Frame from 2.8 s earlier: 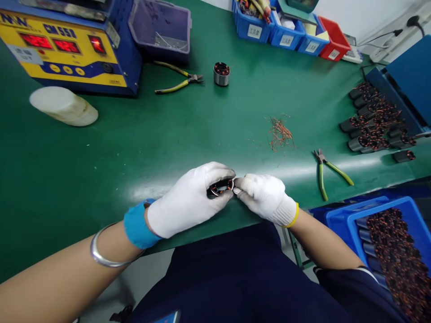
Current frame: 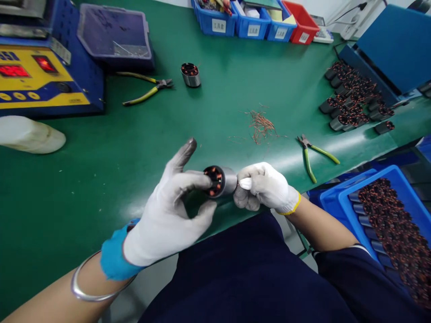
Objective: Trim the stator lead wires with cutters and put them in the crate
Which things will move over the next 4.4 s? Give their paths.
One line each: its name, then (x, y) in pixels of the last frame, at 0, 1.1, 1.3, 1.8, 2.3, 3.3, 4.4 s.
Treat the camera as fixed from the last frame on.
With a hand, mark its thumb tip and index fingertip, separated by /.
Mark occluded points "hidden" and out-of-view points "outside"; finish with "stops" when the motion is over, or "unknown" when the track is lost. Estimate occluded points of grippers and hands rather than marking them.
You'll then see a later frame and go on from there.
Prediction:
round metal stator with copper windings: (220, 182) (215, 197) (214, 192) (216, 195) (219, 194) (202, 161) (200, 171)
green-handled cutters: (310, 151) (310, 151) (310, 151) (310, 151) (310, 151) (318, 151) (260, 166)
left hand: (213, 206)/(210, 190) (219, 204)/(222, 188) (220, 200)/(215, 174) (218, 197)/(219, 176) (227, 202)/(223, 179) (214, 161)/(213, 166) (221, 175)/(205, 156)
right hand: (236, 185)/(238, 197) (230, 194)/(234, 201) (229, 191)/(233, 201) (233, 193)/(233, 200) (248, 180)/(247, 185) (312, 159)/(320, 139) (260, 178)/(256, 159)

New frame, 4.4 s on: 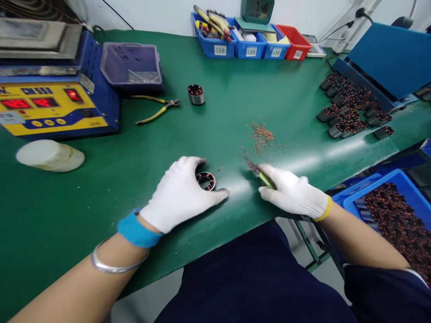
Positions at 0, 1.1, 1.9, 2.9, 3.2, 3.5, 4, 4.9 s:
round metal stator with copper windings: (205, 182) (220, 179) (224, 175) (223, 170) (220, 180) (218, 187) (216, 185) (214, 187)
green-handled cutters: (263, 176) (303, 167) stops
left hand: (225, 185)/(210, 168) (223, 188)/(207, 187) (167, 148)/(168, 161) unknown
right hand: (263, 188)/(258, 168) (224, 189)/(217, 170) (225, 184)/(216, 162) (221, 183)/(223, 160) (220, 191)/(221, 171) (223, 216)/(214, 177) (217, 199)/(216, 176) (218, 185)/(218, 171)

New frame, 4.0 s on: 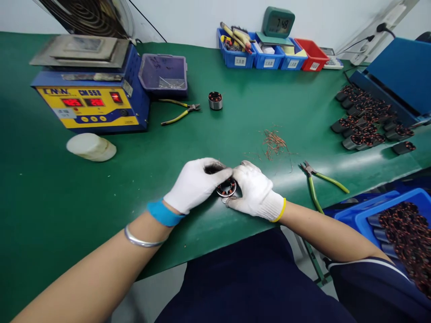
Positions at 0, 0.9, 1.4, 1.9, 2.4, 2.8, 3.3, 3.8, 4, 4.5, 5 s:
green-handled cutters: (314, 178) (314, 178) (314, 178) (314, 178) (314, 178) (317, 181) (278, 177) (255, 172) stops
left hand: (227, 167)/(221, 172) (225, 183)/(208, 150) (239, 200)/(218, 154) (235, 194)/(212, 150) (236, 188)/(218, 151) (231, 172)/(225, 155) stops
right hand: (226, 200)/(227, 178) (230, 186)/(230, 174) (231, 157)/(231, 158) (225, 168)/(225, 165) (285, 193)/(296, 157) (325, 197)/(326, 174) (288, 187)/(281, 160) (271, 180)/(258, 155) (271, 179)/(259, 156) (271, 176)/(258, 156) (268, 177)/(263, 164)

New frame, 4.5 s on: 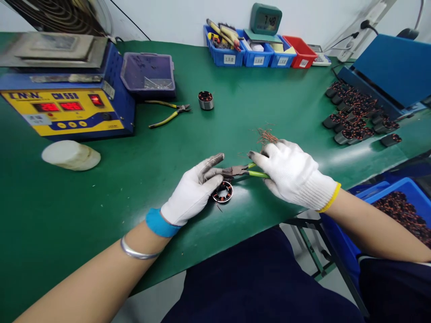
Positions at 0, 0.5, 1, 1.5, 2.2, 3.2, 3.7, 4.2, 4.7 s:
round metal stator with copper windings: (205, 100) (205, 100) (205, 100) (205, 100) (205, 100) (205, 100) (205, 100) (208, 128) (220, 193)
green-handled cutters: (249, 170) (250, 169) (239, 166) (252, 159) (292, 179) (322, 166) (317, 163) (317, 159) (315, 158)
left hand: (228, 175)/(221, 156) (227, 176)/(222, 156) (224, 177)/(219, 155) (219, 172)/(212, 151) (214, 172)/(200, 147) (286, 181)/(267, 137) (245, 113)/(207, 92) (224, 131)/(187, 98) (235, 202)/(196, 151)
right hand: (266, 175)/(253, 155) (264, 176)/(258, 163) (256, 172)/(244, 151) (263, 170)/(260, 153) (235, 203)/(234, 192) (316, 187)/(318, 172) (312, 175)/(314, 164) (314, 171)/(327, 158) (232, 189)/(230, 174)

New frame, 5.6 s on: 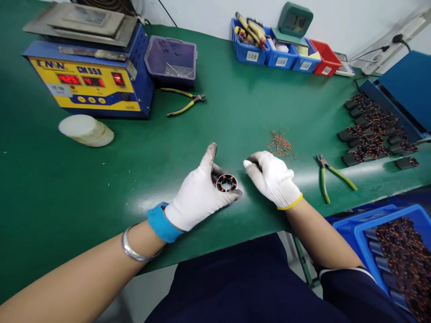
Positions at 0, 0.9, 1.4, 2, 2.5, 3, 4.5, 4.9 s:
round metal stator with copper windings: (226, 184) (227, 183) (225, 186) (228, 191) (226, 192) (227, 195) (229, 192) (240, 192)
left hand: (239, 190)/(213, 142) (236, 193)/(218, 144) (228, 196)/(228, 158) (231, 193)/(237, 187) (229, 195)/(236, 189) (229, 199)/(236, 192) (228, 190)/(230, 164) (240, 213)/(239, 183)
right hand: (242, 165)/(244, 164) (242, 176)/(241, 179) (238, 194)/(236, 176) (250, 202)/(246, 179) (263, 194)/(260, 170) (245, 193)/(245, 203) (242, 199)/(243, 208) (253, 209)/(250, 212)

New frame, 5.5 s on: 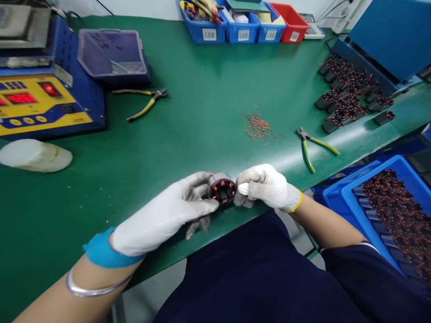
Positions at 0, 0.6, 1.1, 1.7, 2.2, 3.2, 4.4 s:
round metal stator with copper windings: (222, 189) (222, 197) (217, 188) (213, 191) (207, 184) (212, 164) (206, 171)
green-handled cutters: (308, 141) (308, 141) (308, 141) (308, 141) (310, 142) (313, 145) (291, 152)
left hand: (222, 194)/(225, 182) (216, 186)/(226, 199) (225, 204)/(214, 171) (226, 199)/(217, 177) (222, 191)/(211, 174) (222, 163)/(218, 168) (221, 179)/(209, 169)
right hand: (236, 191)/(237, 198) (234, 198)/(238, 203) (234, 192)/(237, 201) (239, 210)/(231, 184) (281, 163)/(277, 153) (304, 158)/(305, 135) (287, 166)/(297, 156)

